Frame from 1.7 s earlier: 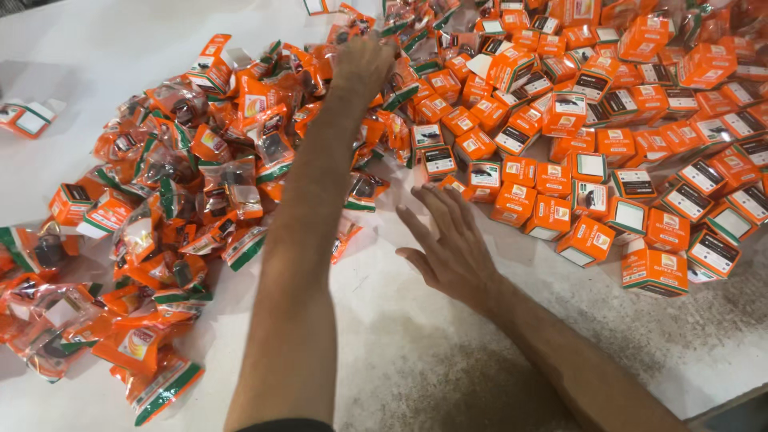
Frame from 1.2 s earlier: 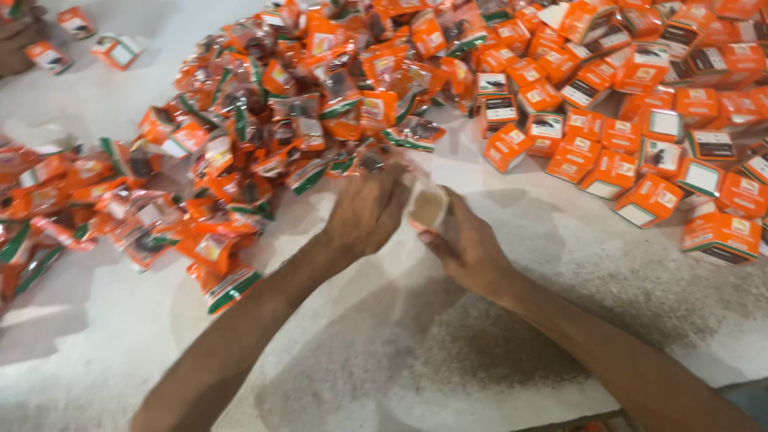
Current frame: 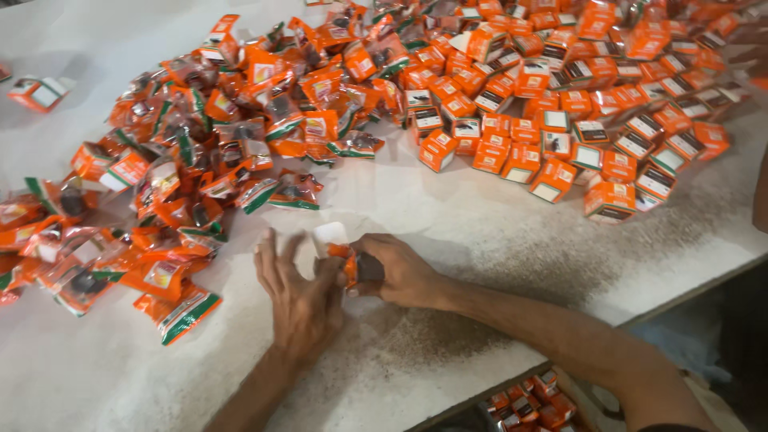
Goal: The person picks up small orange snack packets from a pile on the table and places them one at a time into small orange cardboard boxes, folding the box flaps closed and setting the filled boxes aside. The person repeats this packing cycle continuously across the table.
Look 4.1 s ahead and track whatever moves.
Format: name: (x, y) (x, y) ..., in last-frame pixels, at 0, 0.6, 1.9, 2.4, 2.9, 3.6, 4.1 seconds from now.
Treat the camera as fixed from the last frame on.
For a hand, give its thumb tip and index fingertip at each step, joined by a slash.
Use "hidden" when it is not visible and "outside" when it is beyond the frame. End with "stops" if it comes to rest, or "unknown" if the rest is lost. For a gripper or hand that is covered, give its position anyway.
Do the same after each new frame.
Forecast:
small orange cardboard box: (346, 258) (343, 263) (357, 260) (398, 143) stops
small orange cardboard box: (126, 168) (126, 168) (126, 168) (115, 141) (344, 272) (344, 267) (336, 263)
orange and clear plastic packet: (178, 312) (178, 312) (178, 312) (178, 312) (191, 299) (298, 308) (321, 267)
left hand: (341, 277)/(338, 255) (343, 260)/(341, 254) (345, 296)/(345, 268) (104, 145)/(95, 130) (216, 307)/(197, 286) (317, 316)/(303, 298) (346, 286)/(343, 266)
right hand: (351, 299)/(348, 254) (359, 288)/(346, 251) (374, 274)/(350, 250) (367, 244)/(366, 198) (354, 293)/(347, 262) (357, 286)/(354, 245) (351, 293)/(345, 251)

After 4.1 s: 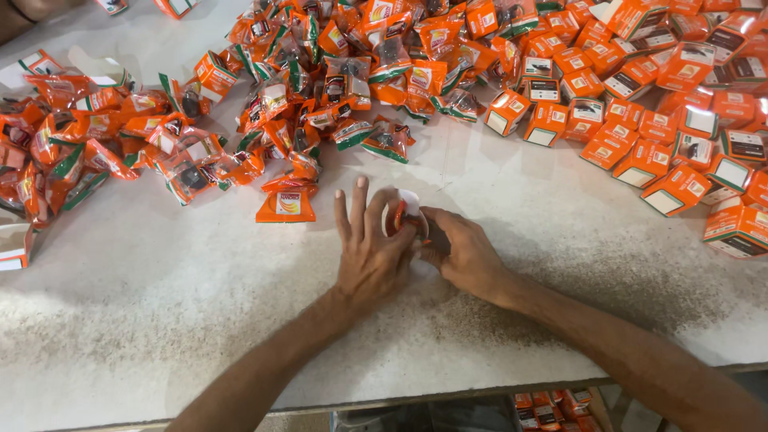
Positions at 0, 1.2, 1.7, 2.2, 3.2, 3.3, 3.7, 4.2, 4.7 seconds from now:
small orange cardboard box: (408, 221) (408, 226) (404, 226) (404, 228) (403, 235) (396, 231) (390, 224) (395, 219) (399, 235)
orange and clear plastic packet: (401, 220) (405, 235) (405, 223) (408, 230) hidden hidden hidden hidden hidden
left hand: (413, 245)/(416, 225) (408, 216)/(402, 212) (391, 210)/(389, 210) (404, 222)/(407, 212) (394, 253)/(396, 239) (389, 248)/(388, 235) (392, 249)/(388, 229) (396, 245)/(399, 223) (392, 258)/(398, 235)
right hand: (414, 254)/(418, 212) (422, 255)/(417, 235) (419, 258)/(411, 233) (418, 260)/(420, 230) (398, 280)/(405, 204) (403, 271)/(400, 200) (405, 265)/(398, 202) (411, 266)/(408, 195) (409, 261)/(399, 201)

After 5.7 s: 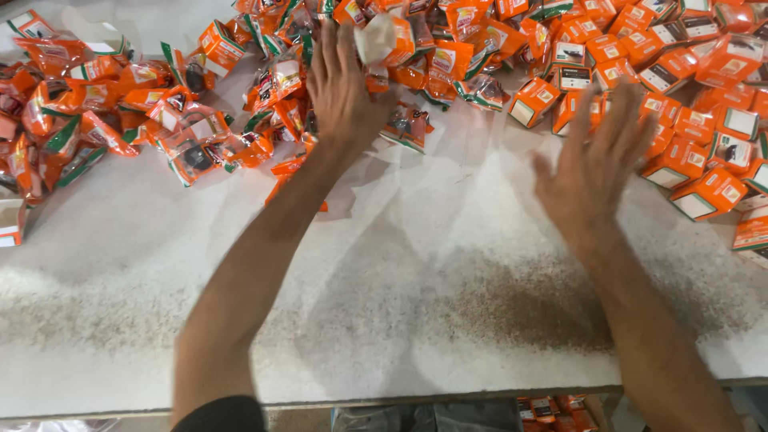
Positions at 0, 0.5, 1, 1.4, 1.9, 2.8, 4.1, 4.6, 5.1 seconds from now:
small orange cardboard box: (548, 200) (634, 184) stops
small orange cardboard box: (386, 40) (480, 182) (466, 168) (424, 205) (416, 225) (408, 221) (428, 226) (434, 213) (603, 150)
small orange cardboard box: hidden hidden hidden hidden (435, 122) (435, 122) (435, 122) (435, 122) (448, 136)
orange and clear plastic packet: (407, 125) (407, 125) (409, 161) (342, 178) (416, 221) (405, 219) hidden hidden hidden
left hand: (390, 92)/(348, 24) (438, 147)/(441, 138) (406, 154)/(405, 136) (353, 207)/(344, 188) (408, 250)/(418, 222) (389, 213)/(402, 205) (405, 254)/(429, 231) (419, 237)/(426, 220) (411, 141)/(450, 105)
right hand: (532, 151)/(592, 94) (461, 204)/(486, 146) (483, 196)/(471, 160) (423, 234)/(431, 183) (416, 257)/(419, 205) (424, 247)/(415, 208) (426, 247)/(423, 184) (425, 236)/(436, 193) (482, 189)/(509, 143)

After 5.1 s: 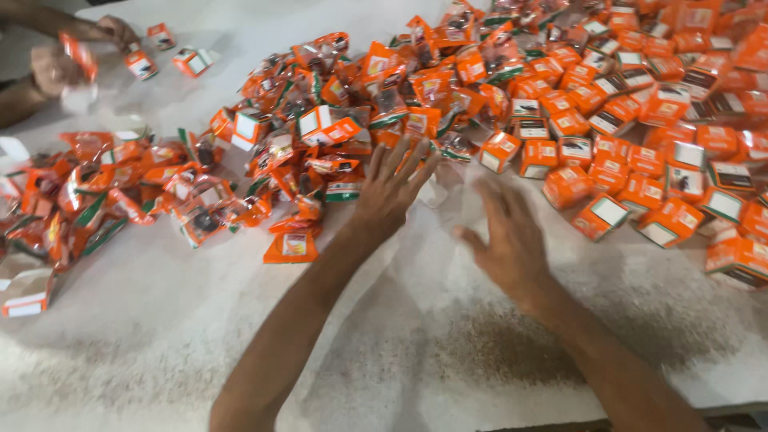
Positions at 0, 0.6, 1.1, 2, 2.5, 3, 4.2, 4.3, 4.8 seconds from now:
small orange cardboard box: (428, 186) (400, 252) (400, 261) (393, 257) (396, 260) (410, 262) (532, 178) stops
small orange cardboard box: hidden hidden hidden hidden hidden hidden (463, 212) (453, 214) (402, 247)
orange and clear plastic packet: (290, 246) (267, 235) (330, 237) (398, 260) (400, 268) hidden hidden hidden hidden
left hand: (398, 192)/(428, 159) (314, 235)/(303, 211) (340, 268)/(325, 238) (397, 262)/(380, 237) (381, 257)/(391, 253) (402, 284)/(403, 260) (418, 258)/(436, 215) (396, 254)/(424, 213) (383, 243)/(382, 221)
right hand: (464, 231)/(482, 188) (409, 277)/(409, 236) (409, 290)/(408, 248) (407, 290)/(408, 244) (414, 287)/(403, 262) (411, 284)/(419, 249) (434, 235)/(440, 214) (435, 236)/(441, 213) (391, 284)/(405, 230)

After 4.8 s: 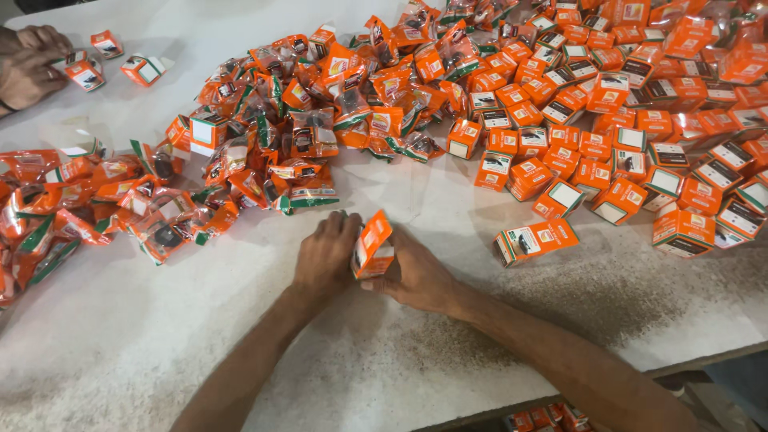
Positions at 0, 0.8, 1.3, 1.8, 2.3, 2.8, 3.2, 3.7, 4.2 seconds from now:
small orange cardboard box: (373, 246) (391, 257) (380, 256) (371, 252) (369, 251) (376, 259) (381, 258) (468, 155) hidden
orange and clear plastic packet: (348, 223) (304, 250) (372, 266) (362, 255) (360, 256) hidden hidden hidden hidden
left hand: (355, 243)/(352, 221) (328, 267)/(305, 243) (375, 283)/(377, 251) (376, 253)/(363, 239) (366, 255)/(368, 244) (368, 262)/(369, 236) (375, 276)/(374, 261) (413, 275)/(412, 240) (392, 205)/(403, 199)
right hand: (365, 283)/(375, 229) (392, 284)/(401, 248) (384, 289)/(388, 246) (384, 284)/(381, 234) (382, 282)/(375, 245) (385, 278)/(390, 251) (385, 281)/(386, 244) (451, 201)/(460, 155) (436, 211)/(456, 170)

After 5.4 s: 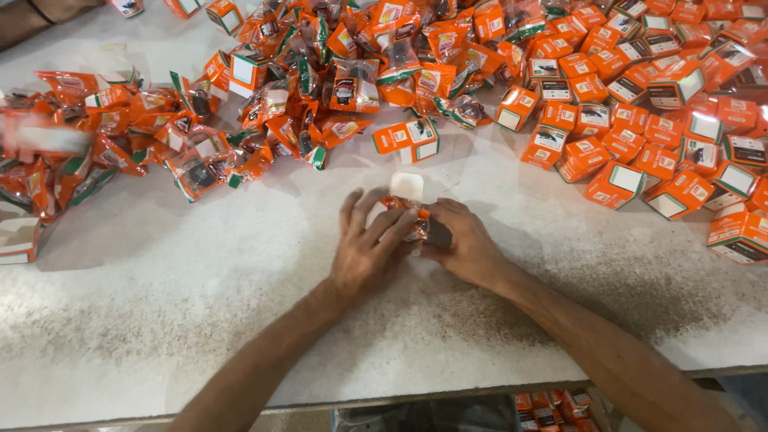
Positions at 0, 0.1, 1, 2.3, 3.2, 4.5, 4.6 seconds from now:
small orange cardboard box: (410, 216) (412, 219) (400, 219) (402, 228) (504, 123) stops
small orange cardboard box: (407, 139) (407, 139) (407, 139) (407, 139) (411, 218) (401, 215) (402, 219)
orange and clear plastic packet: (312, 146) (312, 146) (312, 146) (312, 146) (327, 158) (406, 219) (401, 220)
left hand: (410, 242)/(413, 215) (412, 242)/(415, 215) (399, 224)/(402, 205) (390, 252)/(398, 228) (323, 178)/(332, 141) (401, 211)/(397, 204) (402, 214)/(402, 204)

